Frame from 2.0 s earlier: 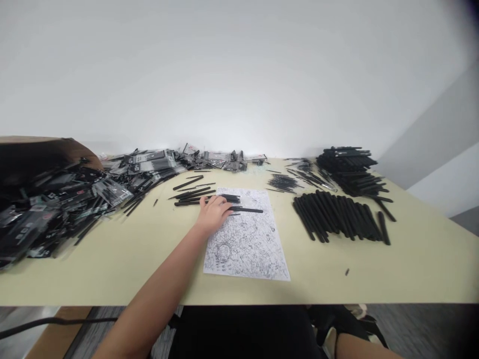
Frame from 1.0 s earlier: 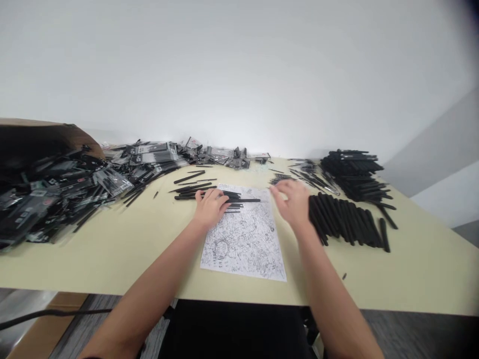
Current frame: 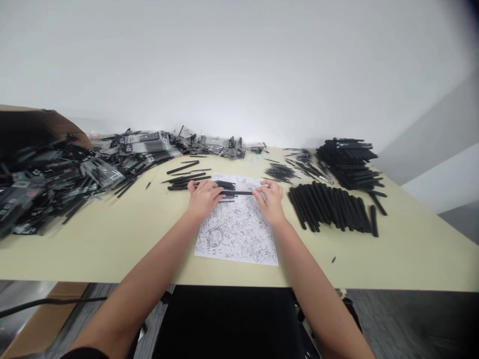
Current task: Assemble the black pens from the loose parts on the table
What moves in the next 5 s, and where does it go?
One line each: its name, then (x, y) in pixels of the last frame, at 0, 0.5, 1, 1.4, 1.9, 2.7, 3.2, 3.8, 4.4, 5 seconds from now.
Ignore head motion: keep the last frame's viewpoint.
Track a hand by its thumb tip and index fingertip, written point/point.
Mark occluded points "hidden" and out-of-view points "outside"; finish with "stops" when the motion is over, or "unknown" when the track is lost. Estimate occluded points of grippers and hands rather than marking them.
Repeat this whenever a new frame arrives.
left hand: (223, 193)/(223, 193) (223, 191)/(224, 190) (222, 191)/(223, 191) (223, 191)/(224, 190) (223, 192)/(223, 192) (222, 190)/(224, 191) (217, 186)/(220, 190) (222, 191)/(219, 188) (218, 185)/(217, 188) (218, 183)/(214, 192)

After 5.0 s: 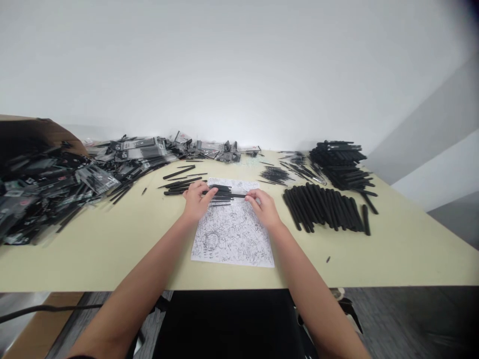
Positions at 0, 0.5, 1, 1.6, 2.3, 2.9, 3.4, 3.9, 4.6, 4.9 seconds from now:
black pen barrel: (237, 195) (237, 198) (239, 197) (243, 193) (250, 185) (241, 192) (243, 189) stops
black pen front section: (220, 194) (218, 196) (217, 195) (203, 188) (199, 185) (214, 187) (193, 182) (185, 178) (172, 175) (166, 176)
left hand: (214, 187)/(210, 197) (211, 185)/(207, 200) (212, 184)/(208, 202) (198, 176)/(199, 193) (196, 176)/(197, 187) (211, 184)/(210, 190) (191, 174)/(190, 179) (184, 180)/(188, 177) (172, 177)/(172, 171) (166, 179)/(166, 173)
right hand: (247, 197)/(246, 199) (244, 200)/(244, 200) (246, 199)/(247, 200) (252, 194)/(253, 196) (256, 191)/(255, 187) (248, 197)/(245, 194) (250, 195)/(248, 191) stops

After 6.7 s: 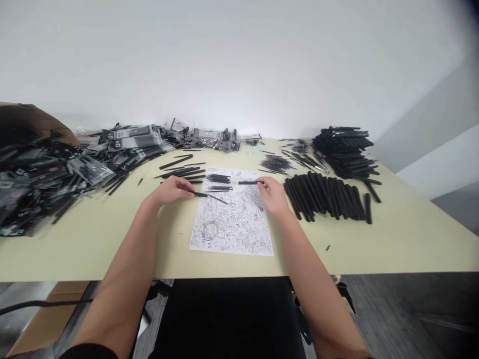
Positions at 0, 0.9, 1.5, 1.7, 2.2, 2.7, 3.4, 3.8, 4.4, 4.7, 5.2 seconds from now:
black pen barrel: (249, 182) (244, 194) (239, 204) (238, 204) (237, 204) (245, 180) (256, 169) (250, 174) (243, 180) (240, 184) (240, 183)
black pen front section: (199, 193) (200, 192) (202, 195) (204, 196) (213, 201) (214, 189) (206, 173) (204, 178) (208, 180) (218, 185) (220, 184)
thin pen refill: (217, 198) (217, 199) (217, 201) (217, 201) (221, 203) (225, 189) (213, 170) hidden hidden hidden hidden
left hand: (195, 196)/(194, 194) (196, 193)/(195, 190) (198, 195)/(198, 193) (200, 195)/(199, 193) (210, 201)/(211, 198) (211, 193)/(211, 191) (205, 179)/(203, 174) (200, 180)/(203, 179) (204, 181)/(206, 181) (212, 185)/(214, 185) (212, 185)/(215, 185)
right hand: (259, 184)/(254, 183) (255, 192)/(249, 192) (249, 200)/(243, 202) (248, 200)/(242, 202) (247, 200)/(241, 202) (256, 182)/(252, 181) (267, 175)/(268, 170) (262, 175)/(263, 177) (254, 180)/(256, 180) (249, 184)/(251, 182) (251, 185)/(249, 182)

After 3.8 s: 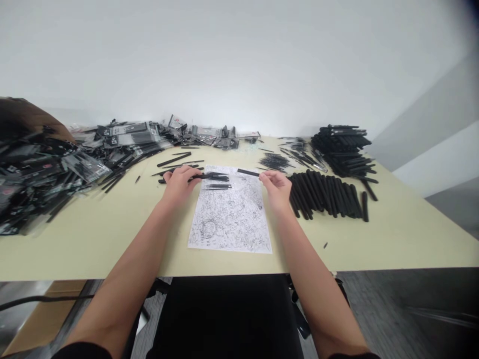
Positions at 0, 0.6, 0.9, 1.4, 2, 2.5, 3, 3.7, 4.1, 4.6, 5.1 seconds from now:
black pen barrel: (249, 173) (242, 178) (239, 182) (239, 181) (239, 183) (239, 182) (239, 182) (238, 181) (238, 183) stops
black pen front section: (203, 176) (207, 178) (217, 183) stops
left hand: (199, 178)/(201, 177) (202, 179)/(205, 179) (211, 183)/(212, 183) stops
right hand: (261, 174)/(262, 175) (253, 178)/(255, 178) (248, 182)/(250, 180) (249, 183)/(248, 180) (249, 180)/(250, 186) (249, 181)/(250, 187) (250, 181)/(251, 189) (247, 184)/(249, 181) (247, 182)/(249, 189) (244, 186)/(247, 188) (247, 181)/(251, 195)

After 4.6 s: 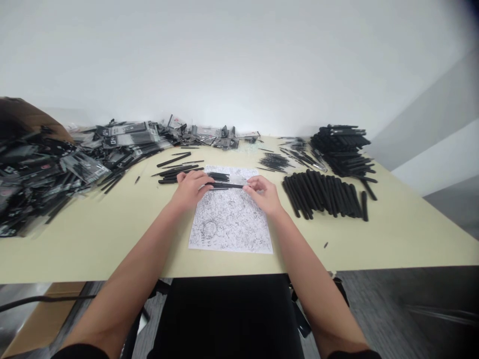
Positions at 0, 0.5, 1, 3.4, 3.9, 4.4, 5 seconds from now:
black pen barrel: (234, 186) (237, 185) (190, 173) hidden hidden hidden hidden
black pen front section: (217, 184) (219, 184) (175, 173) hidden hidden hidden hidden
black pen: hidden hidden hidden (260, 180) (237, 197) (239, 199) (234, 187)
left hand: (212, 184)/(214, 184) (213, 184)/(215, 185) (176, 172)/(179, 174) unknown
right hand: (244, 186)/(248, 188) (247, 182)/(252, 195) (248, 183)/(250, 190) (263, 183)/(255, 176) (237, 195)/(231, 186) (249, 202)/(246, 201) (244, 189)/(240, 188)

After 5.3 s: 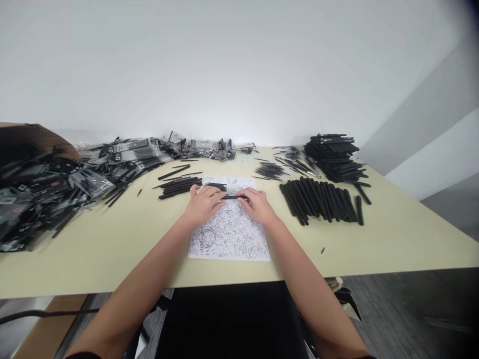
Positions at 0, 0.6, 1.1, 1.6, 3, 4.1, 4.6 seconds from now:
left hand: (224, 201)/(226, 196) (221, 199)/(223, 197) (218, 197)/(220, 196) (218, 197)/(219, 196) (216, 194)/(219, 195) (214, 198)/(215, 197) (217, 194)/(216, 193)
right hand: (239, 199)/(236, 197) (234, 199)/(233, 199) (239, 194)/(240, 202) (239, 196)/(239, 194) (242, 192)/(245, 191) (244, 190)/(243, 192) (246, 189)/(245, 188)

